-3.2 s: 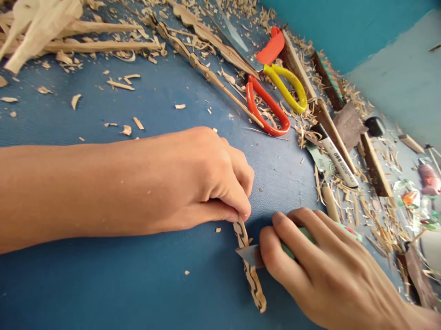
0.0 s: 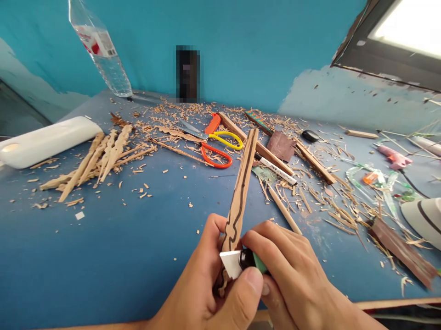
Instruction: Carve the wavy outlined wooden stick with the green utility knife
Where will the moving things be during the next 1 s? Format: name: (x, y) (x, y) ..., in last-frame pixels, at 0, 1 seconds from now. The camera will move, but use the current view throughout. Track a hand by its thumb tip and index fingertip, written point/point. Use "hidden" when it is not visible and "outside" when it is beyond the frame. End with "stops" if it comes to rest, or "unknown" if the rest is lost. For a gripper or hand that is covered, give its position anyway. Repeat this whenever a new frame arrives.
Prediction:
green and black utility knife: (265, 264) (274, 251)
left hand: (251, 264)/(247, 243) (263, 257)/(253, 235)
right hand: (255, 279)/(238, 251) (262, 258)/(247, 246)

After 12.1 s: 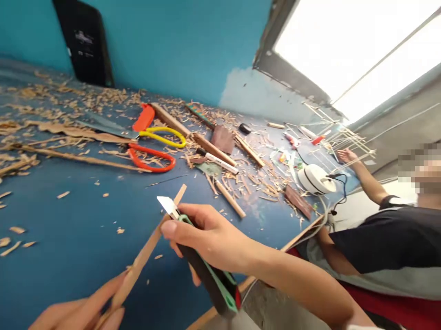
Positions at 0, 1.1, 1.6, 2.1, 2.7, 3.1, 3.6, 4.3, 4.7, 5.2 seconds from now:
wooden stick with wavy black outline: hidden hidden hidden (131, 188) (158, 201) (149, 200) (143, 204) (78, 194) (130, 207) (150, 232)
green and black utility knife: (200, 257) (215, 201) (220, 208) (191, 229) (180, 247) (178, 249) (181, 241) (194, 256) (211, 231) (193, 215)
right hand: (143, 232)/(167, 237) (182, 184)/(175, 183) (211, 161)/(205, 172) (162, 264)/(152, 226) (164, 269)/(162, 247) (160, 272)/(161, 253) (160, 260)/(172, 231) (154, 280)/(167, 256) (204, 236)/(197, 235) (182, 222)/(187, 229)

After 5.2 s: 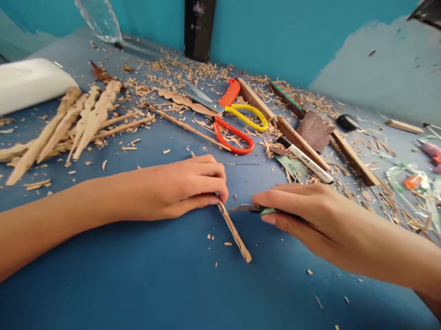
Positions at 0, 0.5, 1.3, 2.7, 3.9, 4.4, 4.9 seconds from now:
green and black utility knife: (277, 212) (258, 201) (259, 201) (267, 210) (273, 215) (262, 199) (259, 198)
left hand: (217, 201)/(224, 210) (224, 201)/(211, 216) (224, 203)/(204, 212) (220, 197)/(214, 208) (219, 199)/(221, 210) stops
right hand: (263, 214)/(263, 224) (233, 207)/(254, 205) (234, 212)/(251, 203) (249, 215)/(247, 213) (254, 225)/(254, 213) (232, 212)/(261, 207) (233, 210)/(258, 206)

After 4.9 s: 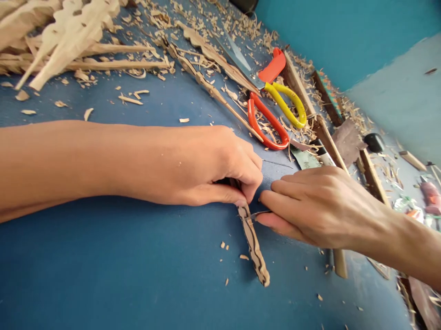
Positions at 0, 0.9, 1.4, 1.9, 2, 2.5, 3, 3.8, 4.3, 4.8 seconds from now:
green and black utility knife: (293, 209) (298, 229) (296, 225) (293, 221) (293, 222) (294, 223) (302, 224) (297, 222) (294, 216) (294, 208)
left hand: (243, 194)/(239, 212) (244, 200)/(237, 210) (243, 198)/(236, 211) (248, 198)/(241, 211) (249, 196)/(243, 210) (252, 196)/(243, 210) (245, 194)/(241, 211) stops
right hand: (260, 217)/(280, 215) (265, 251)/(269, 224) (260, 237)/(265, 224) (257, 233)/(266, 221) (259, 233)/(265, 220) (261, 233)/(265, 221) (264, 224)/(282, 227) (259, 222)/(285, 230) (257, 223)/(280, 226) (258, 225)/(287, 227)

